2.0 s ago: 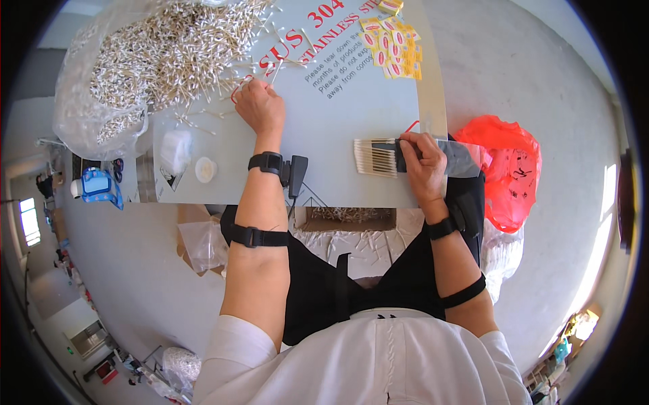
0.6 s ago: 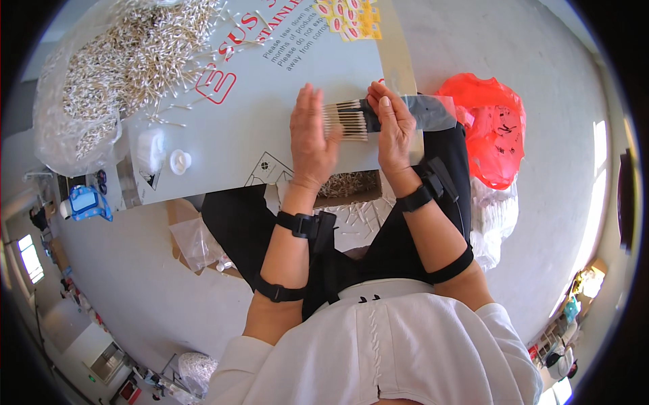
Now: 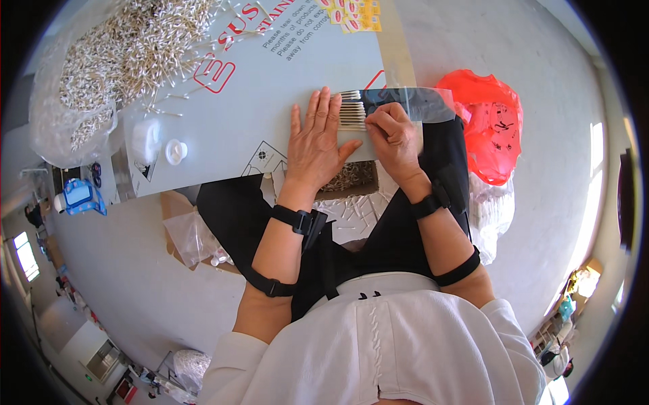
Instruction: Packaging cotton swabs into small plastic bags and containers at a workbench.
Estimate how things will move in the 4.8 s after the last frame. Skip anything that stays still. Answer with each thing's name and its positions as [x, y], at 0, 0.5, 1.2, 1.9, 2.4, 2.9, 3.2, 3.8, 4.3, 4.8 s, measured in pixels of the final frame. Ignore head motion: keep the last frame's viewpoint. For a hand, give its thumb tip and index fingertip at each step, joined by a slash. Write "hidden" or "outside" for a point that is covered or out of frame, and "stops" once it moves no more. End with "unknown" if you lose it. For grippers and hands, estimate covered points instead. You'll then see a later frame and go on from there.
bunch of cotton swabs: [344, 111] [343, 111] [344, 112] [344, 113] [344, 112] [343, 110] [354, 108] [380, 106] stops
dark flat plastic strip: [385, 103] [385, 103] [385, 103] [385, 103] [385, 103] [376, 104] [397, 102] [403, 101] [351, 103] [351, 103]
right hand: [372, 125]/[370, 121] [369, 122]/[368, 117] [368, 118]/[367, 111] [365, 113]/[364, 102] [363, 125]/[360, 92] [377, 92]/[377, 77] [371, 92]/[366, 76] [400, 101]/[401, 75] [392, 121]/[392, 93] [401, 105]/[403, 105]

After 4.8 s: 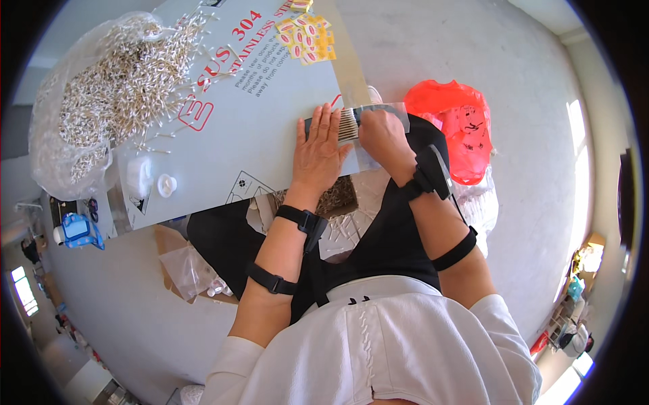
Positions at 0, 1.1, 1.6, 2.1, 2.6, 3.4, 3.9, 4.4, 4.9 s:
small clear plastic bag: [390, 115] [373, 117] [367, 121] [369, 124] [367, 126] [368, 126] [373, 122] stops
left hand: [348, 146]/[336, 110] [353, 144]/[345, 108] [352, 137]/[344, 105] [359, 145]/[346, 107] [364, 166]/[357, 129] [363, 162]/[354, 123] [372, 151]/[354, 111] [346, 125]/[329, 98] [341, 114]/[329, 93]
right hand: [363, 124]/[365, 123] [365, 120]/[370, 118] [366, 120]/[370, 118] [364, 122]/[368, 118] [362, 118]/[370, 118] [363, 121]/[367, 117] [360, 118]/[367, 116] [402, 105]/[410, 105] [386, 107]/[379, 113]

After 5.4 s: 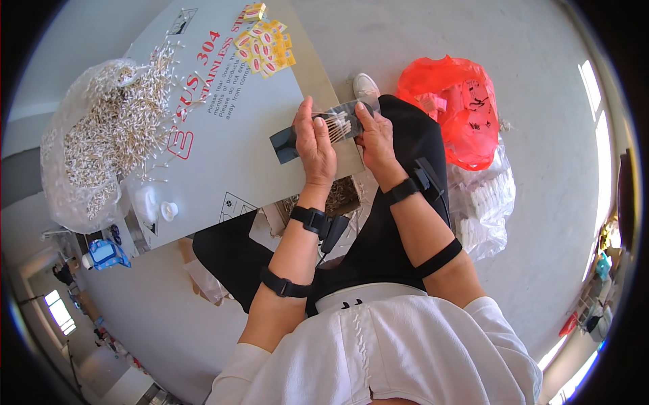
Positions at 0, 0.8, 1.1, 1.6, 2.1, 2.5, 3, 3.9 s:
dark flat plastic strip: [297, 141] [313, 134] [318, 133] [291, 141] [290, 141] [289, 142] [287, 142] [322, 130]
left hand: [319, 118]/[308, 98] [302, 118]/[304, 105] [311, 120]/[314, 112] [359, 150]/[333, 111] [355, 148]/[337, 106] unknown
right hand: [358, 104]/[352, 113] [357, 105]/[357, 112] [353, 107]/[354, 113] [351, 107]/[351, 110] [345, 119]/[347, 115] [349, 114]/[351, 117] [354, 120]/[360, 122] [350, 111]/[355, 117]

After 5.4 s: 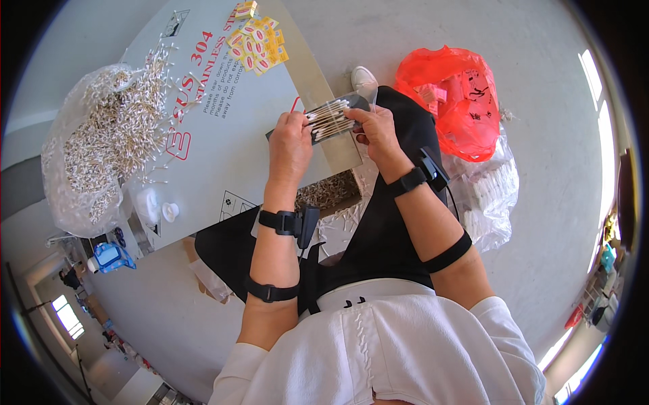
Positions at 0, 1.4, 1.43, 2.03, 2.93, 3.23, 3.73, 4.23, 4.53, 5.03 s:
bunch of cotton swabs: [329, 119] [328, 119] [329, 120] [342, 115] [336, 119] [337, 118] [344, 116] [343, 119] [344, 119] [335, 118]
small clear plastic bag: [345, 112] [346, 112] [346, 112] [354, 109] [350, 110] [351, 109] [356, 108] stops
dark flat plastic strip: [315, 126] [313, 126] [313, 127] [286, 140] [282, 141] [281, 140] [289, 137] [290, 138] [289, 138] [309, 128]
left hand: [309, 128]/[307, 125] [306, 119]/[282, 98] [299, 116]/[279, 96] [348, 123]/[313, 93] [352, 140]/[313, 105] [356, 143]/[316, 105] [365, 143]/[336, 105] [364, 141]/[342, 104] [362, 142]/[342, 104] [323, 125]/[290, 102]
right hand: [345, 111]/[350, 113] [359, 91]/[351, 99] [356, 91]/[348, 99] [359, 93]/[354, 106] [353, 102]/[355, 112] [356, 104]/[357, 115] [358, 105]/[359, 116] [355, 106]/[359, 116] [356, 110]/[357, 114] [363, 112]/[361, 120]

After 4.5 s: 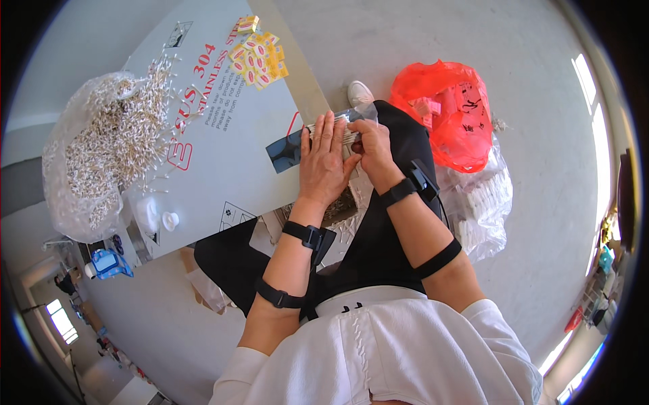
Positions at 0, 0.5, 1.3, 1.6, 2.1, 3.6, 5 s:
small clear plastic bag: [353, 119] [353, 124] [347, 124] [347, 124] [345, 125] [345, 129] [339, 130]
dark flat plastic strip: [288, 151] [308, 141] [283, 153] [282, 153] [280, 155] [304, 147] [270, 151]
left hand: [358, 155]/[339, 119] [321, 139]/[290, 116] [312, 130]/[288, 107] unknown
right hand: [352, 125]/[353, 128] [359, 126]/[357, 134] [357, 115]/[354, 126] [353, 108]/[346, 117] [351, 109]/[345, 118] [356, 113]/[348, 121] [346, 116]/[343, 119]

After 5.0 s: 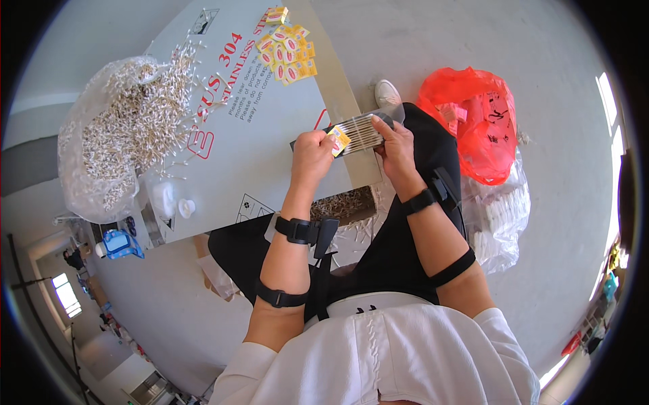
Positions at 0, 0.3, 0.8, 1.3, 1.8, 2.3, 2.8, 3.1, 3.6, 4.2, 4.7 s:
yellow paper label: [338, 141] [342, 139] [342, 138] [343, 136] [346, 137] [346, 137] [354, 137] stops
left hand: [332, 137]/[328, 152] [336, 137]/[330, 147] [334, 137]/[330, 146] [338, 135]/[333, 144] [341, 137]/[335, 147] [343, 138]/[338, 147] [347, 135]/[341, 144] [346, 133]/[339, 138] [346, 129]/[343, 132] [365, 148]/[329, 116] unknown

